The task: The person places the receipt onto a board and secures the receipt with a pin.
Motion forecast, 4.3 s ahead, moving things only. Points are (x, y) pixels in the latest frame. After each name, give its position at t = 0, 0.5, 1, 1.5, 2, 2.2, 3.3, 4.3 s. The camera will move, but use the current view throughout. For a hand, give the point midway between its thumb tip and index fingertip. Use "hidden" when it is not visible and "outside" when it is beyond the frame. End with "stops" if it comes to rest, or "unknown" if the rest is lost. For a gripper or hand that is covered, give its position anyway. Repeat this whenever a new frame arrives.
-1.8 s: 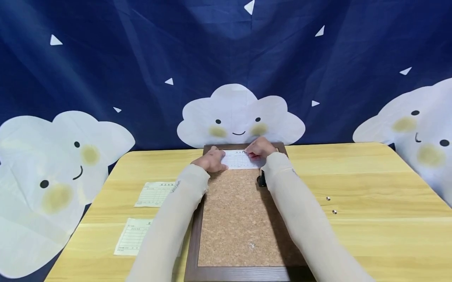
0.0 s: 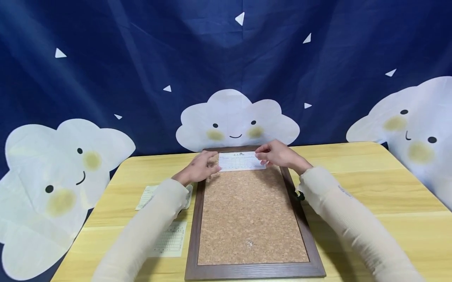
left hand: (218, 159) (215, 161) (213, 164) (206, 168) (199, 172) (197, 174) (175, 185) (150, 195)
right hand: (256, 155) (262, 165) (273, 178) (282, 189) (289, 198) (291, 202) (296, 207) (298, 209)

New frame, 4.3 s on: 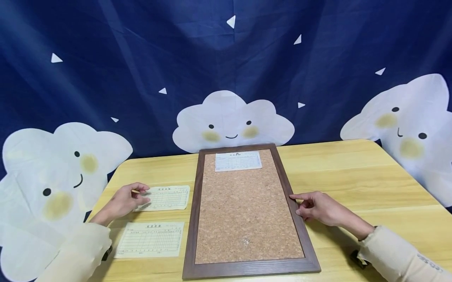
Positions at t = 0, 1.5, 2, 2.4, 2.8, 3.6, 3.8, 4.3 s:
pale yellow receipt: (163, 197) (161, 198) (160, 197) (158, 197) (158, 193) (164, 187) (164, 186) (168, 184)
left hand: (147, 196) (141, 200) (139, 198) (137, 196) (135, 192) (139, 185) (141, 184) (145, 181)

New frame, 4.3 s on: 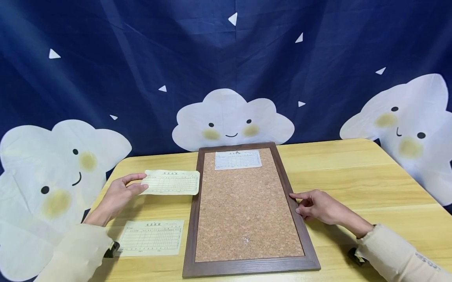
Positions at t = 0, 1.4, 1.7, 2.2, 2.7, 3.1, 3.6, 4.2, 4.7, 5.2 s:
pale yellow receipt: (170, 183) (190, 177) (195, 176) (200, 175) (205, 174) (210, 174) (215, 173) (222, 171) (226, 170) (230, 170)
left hand: (144, 180) (164, 175) (168, 175) (173, 174) (179, 174) (183, 173) (189, 173) (195, 171) (200, 170) (205, 170)
right hand: (292, 205) (294, 204) (294, 203) (289, 198) (281, 192) (273, 187) (264, 182) (257, 176) (256, 172) (256, 169)

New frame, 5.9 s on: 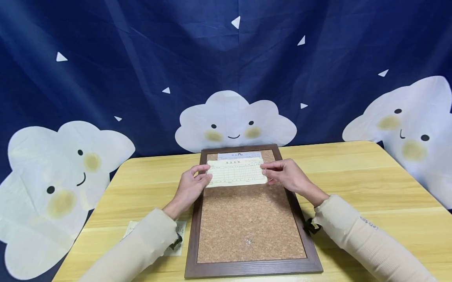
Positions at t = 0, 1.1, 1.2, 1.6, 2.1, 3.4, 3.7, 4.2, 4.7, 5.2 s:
pale yellow receipt: (237, 172) (240, 174) (240, 174) (240, 176) (242, 178) (242, 182) stops
left hand: (209, 171) (213, 173) (214, 174) (214, 177) (216, 179) (216, 182) stops
right hand: (261, 171) (264, 174) (264, 175) (264, 176) (265, 178) (263, 180) stops

